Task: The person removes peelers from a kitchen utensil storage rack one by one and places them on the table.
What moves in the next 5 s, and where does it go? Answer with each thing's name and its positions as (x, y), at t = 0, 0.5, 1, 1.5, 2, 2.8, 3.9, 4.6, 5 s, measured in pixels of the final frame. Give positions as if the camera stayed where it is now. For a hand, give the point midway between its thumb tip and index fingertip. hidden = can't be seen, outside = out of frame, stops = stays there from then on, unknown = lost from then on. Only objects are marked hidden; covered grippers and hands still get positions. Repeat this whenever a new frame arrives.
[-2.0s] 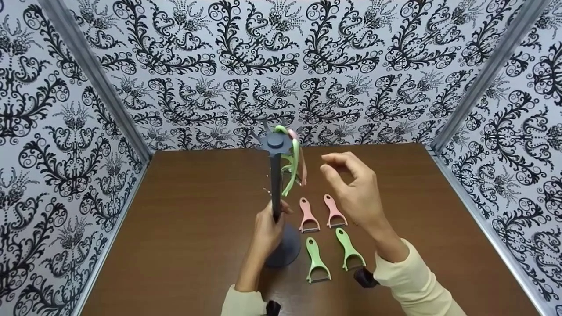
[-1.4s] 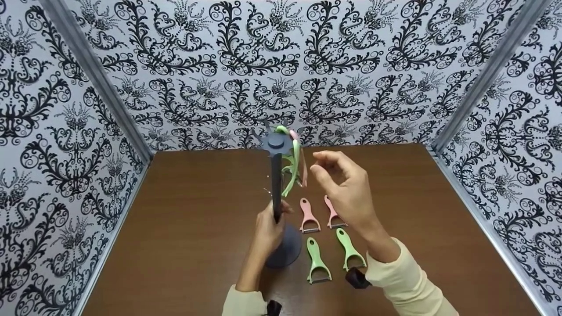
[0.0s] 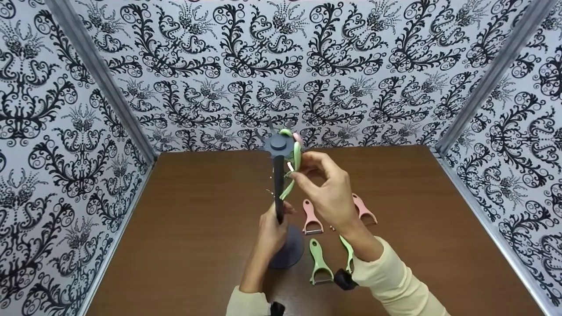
green peeler: (296, 169) (297, 170) (298, 173) (305, 176) (308, 176) (318, 176) (321, 175) (324, 173) (332, 175)
right hand: (296, 168) (296, 167) (295, 171) (301, 175) (304, 175) (313, 174) (317, 173) (320, 171) (327, 174)

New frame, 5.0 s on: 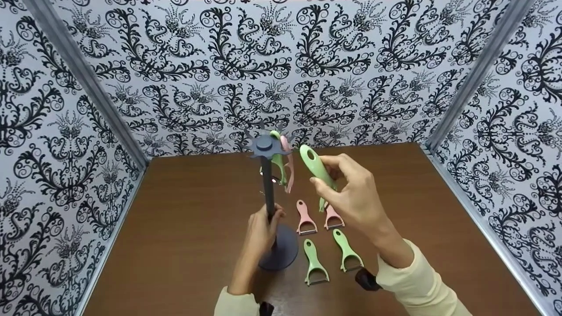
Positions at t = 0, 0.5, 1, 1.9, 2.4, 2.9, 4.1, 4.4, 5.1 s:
green peeler: (321, 175) (339, 176) (352, 178) (363, 183) (370, 185) (380, 188) (387, 198) (388, 203) (386, 214)
right hand: (317, 174) (334, 176) (346, 178) (358, 182) (367, 184) (378, 187) (385, 197) (385, 202) (384, 212)

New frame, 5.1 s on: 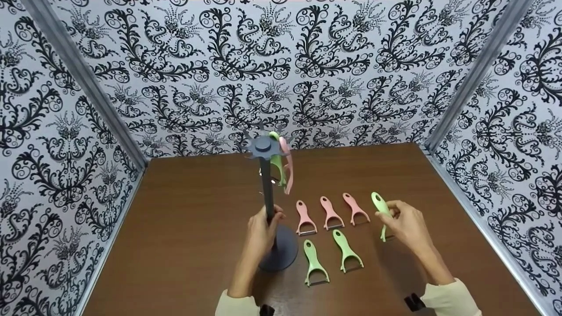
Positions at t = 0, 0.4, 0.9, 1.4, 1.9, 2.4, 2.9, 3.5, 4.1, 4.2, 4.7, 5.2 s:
green peeler: (385, 214) (384, 221) (379, 232) (378, 235) (377, 239) (374, 242) stops
right hand: (383, 212) (382, 219) (375, 229) (375, 233) (374, 238) (372, 241) (371, 242) (372, 242) (373, 240) (374, 239) (372, 229) (364, 219)

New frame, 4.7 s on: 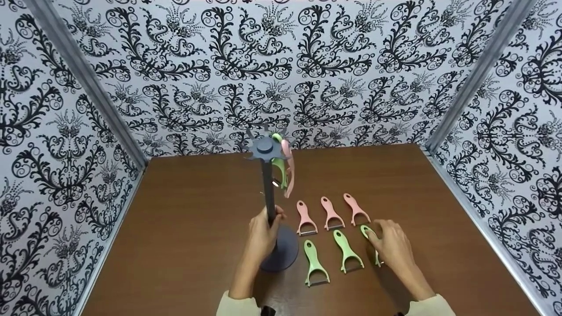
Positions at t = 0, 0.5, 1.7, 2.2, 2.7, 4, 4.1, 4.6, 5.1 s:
pink peeler: (291, 166) (291, 166) (291, 166) (291, 166) (291, 166) (291, 166) (281, 176) stops
right hand: (372, 230) (365, 220) (346, 199) (336, 189) (325, 183) (287, 173) (285, 172) (282, 173) (282, 178)

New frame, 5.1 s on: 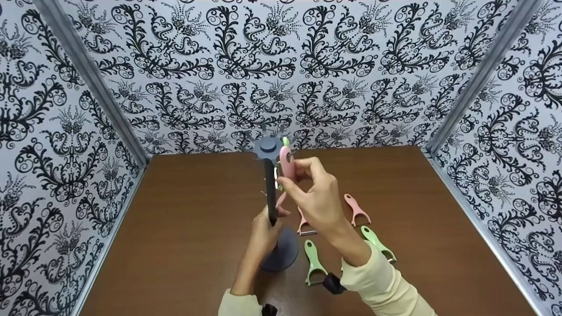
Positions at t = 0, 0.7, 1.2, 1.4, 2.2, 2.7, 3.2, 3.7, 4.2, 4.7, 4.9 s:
pink peeler: (288, 174) (288, 174) (289, 176) (292, 176) (302, 177) (303, 176) (304, 176) (316, 173) (339, 170) (359, 171) (364, 171)
right hand: (285, 176) (287, 175) (287, 177) (290, 177) (298, 176) (301, 176) (301, 175) (312, 172) (334, 169) (355, 170) (362, 170)

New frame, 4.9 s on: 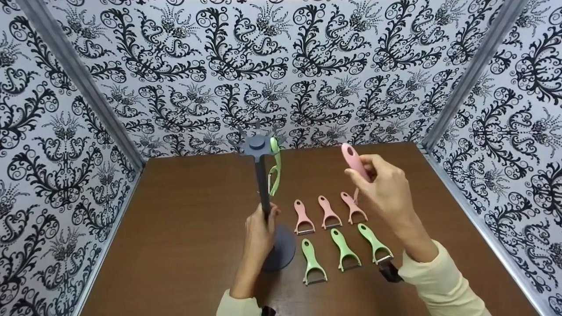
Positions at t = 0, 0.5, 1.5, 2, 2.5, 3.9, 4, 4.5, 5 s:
pink peeler: (357, 169) (371, 169) (388, 167) (392, 170) (390, 175) (384, 192) (384, 193) (381, 196) (378, 199)
right hand: (354, 168) (366, 167) (384, 165) (388, 167) (387, 173) (382, 191) (381, 192) (378, 195) (375, 201)

